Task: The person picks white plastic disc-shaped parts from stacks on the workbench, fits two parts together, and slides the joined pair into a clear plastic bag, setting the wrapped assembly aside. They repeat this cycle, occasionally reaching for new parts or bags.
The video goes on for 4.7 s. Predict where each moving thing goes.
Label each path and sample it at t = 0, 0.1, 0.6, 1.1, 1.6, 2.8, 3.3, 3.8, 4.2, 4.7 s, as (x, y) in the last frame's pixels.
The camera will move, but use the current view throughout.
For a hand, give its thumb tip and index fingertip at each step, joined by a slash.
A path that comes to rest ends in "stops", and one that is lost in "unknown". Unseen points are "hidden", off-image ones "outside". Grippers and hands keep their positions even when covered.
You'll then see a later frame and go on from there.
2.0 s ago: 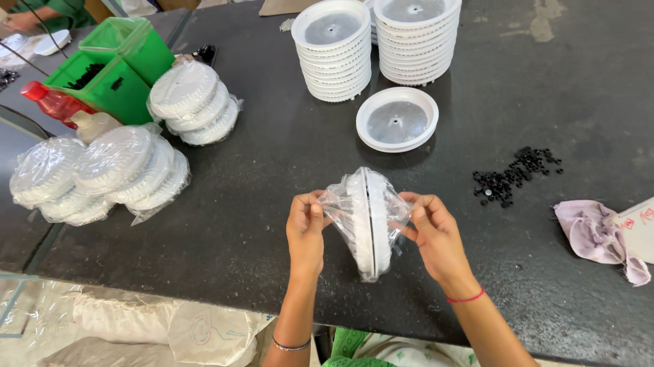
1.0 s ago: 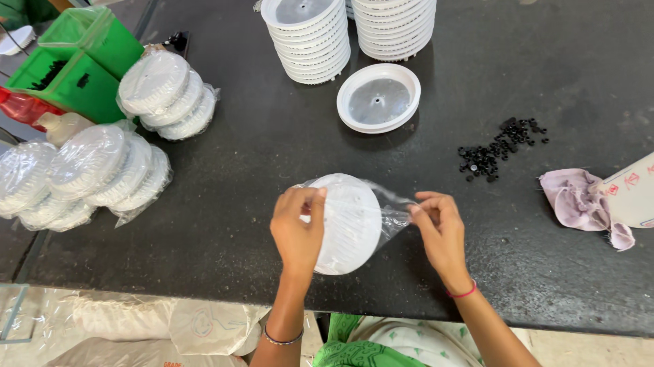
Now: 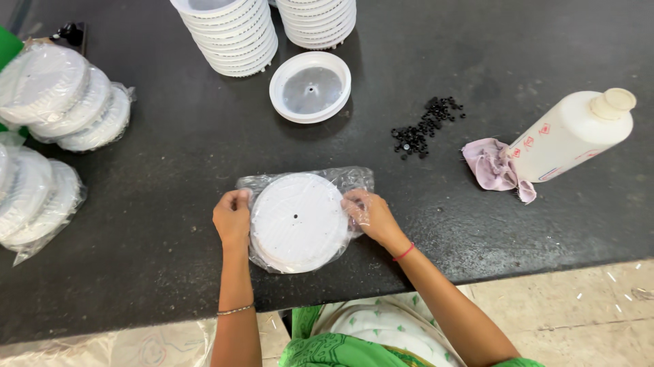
white plastic disc: (298, 221) (312, 214) (356, 188) (338, 194) (337, 192) (337, 192) (337, 192) (337, 192) (386, 199) (361, 98)
white plastic disc: hidden hidden (350, 236) (332, 238) stops
clear plastic bag: (307, 217) (283, 214) (271, 204) (244, 174) (257, 176) (251, 184) (249, 201) (262, 208) (271, 216) (247, 196)
small black plug: hidden hidden hidden hidden hidden (340, 185) (360, 188) (378, 191) (390, 193) (349, 109)
left hand: (242, 190)/(244, 192) (228, 192)/(234, 193) (257, 187)/(240, 169) (227, 173)/(222, 161) (251, 154)/(245, 166) (258, 149)/(249, 148) (269, 172)/(265, 163) (280, 181)/(288, 179) (297, 187)/(310, 185) (251, 167)/(254, 157)
right hand: (346, 204)/(346, 201) (361, 198)/(359, 197) (406, 189)/(400, 188) (392, 189)/(389, 179) (406, 161)/(409, 152) (346, 187)/(339, 177) (357, 194)/(335, 184) (371, 190)/(342, 183) (435, 192)/(424, 184) (393, 125)/(391, 113)

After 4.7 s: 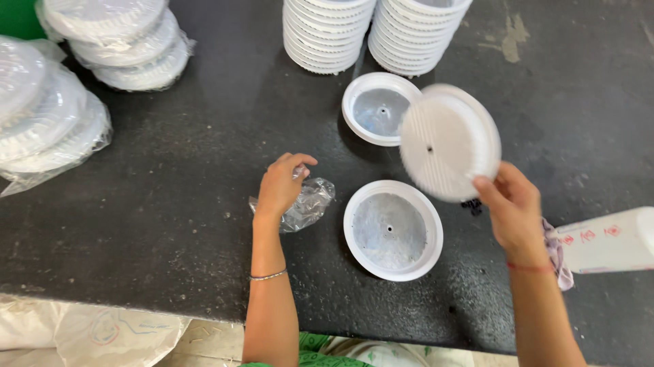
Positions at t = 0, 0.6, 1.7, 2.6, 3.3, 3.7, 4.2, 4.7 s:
white plastic disc: (450, 144) (386, 102) stops
white plastic disc: (392, 230) (392, 230) (406, 231) (406, 207) (377, 218) stops
clear plastic bag: (306, 204) (302, 199) (313, 204) (322, 207) (318, 229) stops
small black plug: hidden hidden hidden hidden hidden (464, 202) (382, 211) (381, 211)
left hand: (307, 171)/(313, 162) (305, 166)/(311, 157) (312, 174)/(317, 163) (325, 167)/(328, 162) (347, 183)/(334, 184) (350, 183)/(338, 183) stops
right hand: (473, 181)/(472, 168) (389, 137)/(384, 128) (384, 287)/(381, 265) (435, 234)/(424, 222) (478, 215)/(482, 209) (463, 209)/(467, 202) (386, 216)/(383, 206) (383, 217)/(382, 207)

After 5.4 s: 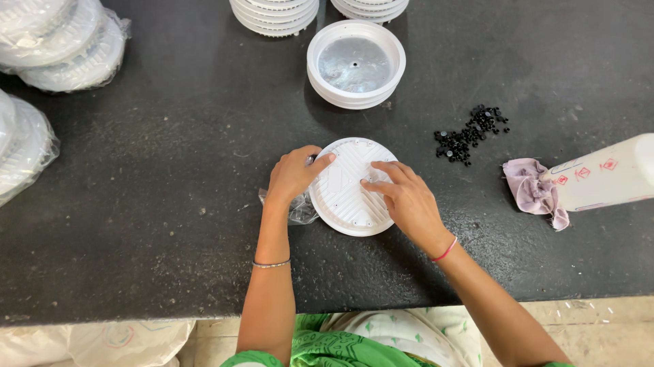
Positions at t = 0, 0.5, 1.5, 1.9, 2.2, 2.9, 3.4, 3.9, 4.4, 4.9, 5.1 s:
white plastic disc: (356, 187) (332, 183) (364, 50) (360, 42) (356, 46) (356, 52) stops
clear plastic bag: (299, 209) (299, 209) (269, 176) (238, 149) (237, 137) (217, 169) hidden hidden hidden hidden hidden
left hand: (334, 156)/(321, 157) (313, 161)/(300, 151) (262, 119)/(252, 115) (246, 116)/(215, 105) (262, 134)/(215, 99) (209, 177)/(211, 158) outside (154, 320)/(147, 315) outside outside outside
right hand: (388, 196)/(364, 184) (373, 202)/(354, 186) (404, 103)/(398, 92) (370, 82)/(357, 75) (362, 94)/(350, 81) (401, 180)/(397, 171) (416, 173)/(407, 170) (420, 171)/(411, 171) (403, 162)/(399, 163) (396, 170)/(390, 166) (395, 174)/(389, 169)

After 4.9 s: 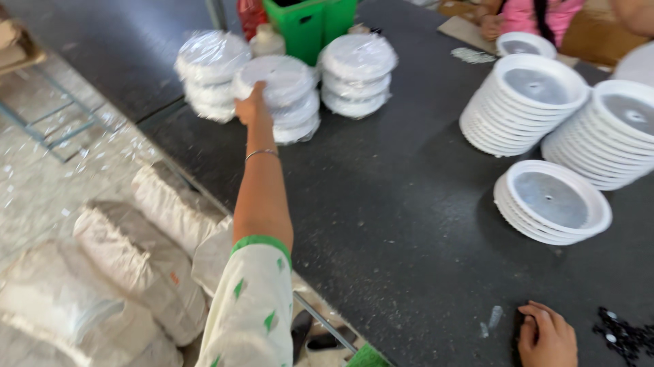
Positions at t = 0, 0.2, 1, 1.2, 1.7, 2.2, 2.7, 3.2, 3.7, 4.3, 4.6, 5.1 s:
white plastic disc: (274, 80) (276, 72) (462, 257) (463, 277) (476, 291) (458, 287) (483, 316) (518, 346) (520, 356) (473, 329) (521, 328) (544, 342)
white plastic disc: hidden hidden (493, 278) (505, 296) (519, 311) (491, 305) (525, 340) hidden hidden hidden outside outside
clear plastic bag: (274, 83) (276, 76) (463, 261) (468, 283) (478, 294) (470, 294) (486, 319) (525, 348) (510, 346) (471, 324) (434, 279) (469, 268)
left hand: (265, 70)/(233, 87) (266, 63)/(227, 59) (447, 287)/(442, 240) (465, 279)/(468, 240) (478, 277)/(475, 269) (435, 250)/(434, 249) (495, 317)/(487, 294) (520, 290)/(516, 285) (576, 349)/(575, 336) (428, 254)/(421, 256) (400, 220)/(405, 229) (452, 259)/(447, 227)
right hand: (529, 315)/(524, 307) (527, 317)/(523, 307) (484, 264)/(506, 233) (484, 289)/(493, 246) (494, 297)/(494, 291) (516, 322)/(517, 308) (489, 315)/(492, 304) (579, 352)/(579, 343) outside/(557, 347) (530, 355)/(520, 352) outside outside

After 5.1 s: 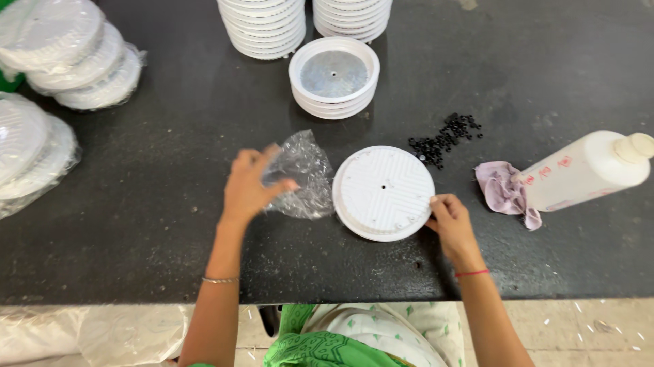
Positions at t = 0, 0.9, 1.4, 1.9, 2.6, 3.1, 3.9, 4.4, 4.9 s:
white plastic disc: (383, 192) (346, 187) (346, 187) (346, 187) (346, 187) (346, 187) (346, 187) (397, 202) (403, 88)
white plastic disc: (380, 238) (343, 232) stops
clear plastic bag: (300, 178) (299, 168) (297, 177) (295, 184) (295, 184) (281, 182) stops
small black plug: hidden hidden hidden (351, 182) (353, 181) (351, 181) (349, 181) (403, 197) (390, 100)
left hand: (287, 180)/(268, 154) (297, 147)/(290, 157) (301, 152)/(288, 148) (303, 156)/(294, 143) (302, 156)/(294, 144) (290, 155)/(281, 144) (284, 162)/(294, 160) (282, 158)/(294, 140) (278, 152)/(279, 137)
right hand: (434, 200)/(429, 203) (420, 162)/(425, 153) (423, 154)/(424, 151) (359, 185)/(358, 179) (365, 185)/(358, 175) (368, 198)/(353, 185) (389, 185)/(374, 164) (451, 212)/(436, 208) (427, 130)/(434, 121)

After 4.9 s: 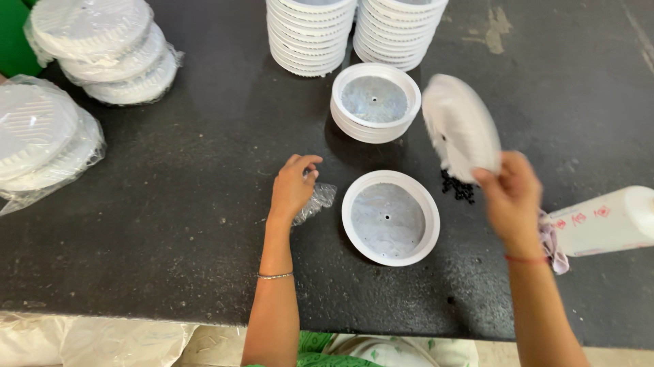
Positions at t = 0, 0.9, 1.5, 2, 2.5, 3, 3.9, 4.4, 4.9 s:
white plastic disc: (462, 128) (377, 90) stops
white plastic disc: (390, 217) (390, 217) (390, 217) (401, 215) (404, 210) (401, 211) (383, 217) (378, 214) (374, 213)
left hand: (315, 173)/(318, 159) (310, 170)/(313, 157) (315, 179)/(318, 163) (320, 177)/(323, 166) (321, 177)/(324, 165) (321, 177)/(324, 165) (333, 162)/(339, 175) (351, 173)/(338, 183) (353, 173)/(341, 185)
right hand: (478, 171)/(484, 164) (383, 126)/(376, 116) (420, 208)/(419, 193) (383, 271)/(385, 252) (430, 256)/(434, 236) (394, 268)/(401, 250) (420, 220)/(406, 215) (452, 185)/(452, 179) (402, 202)/(401, 196)

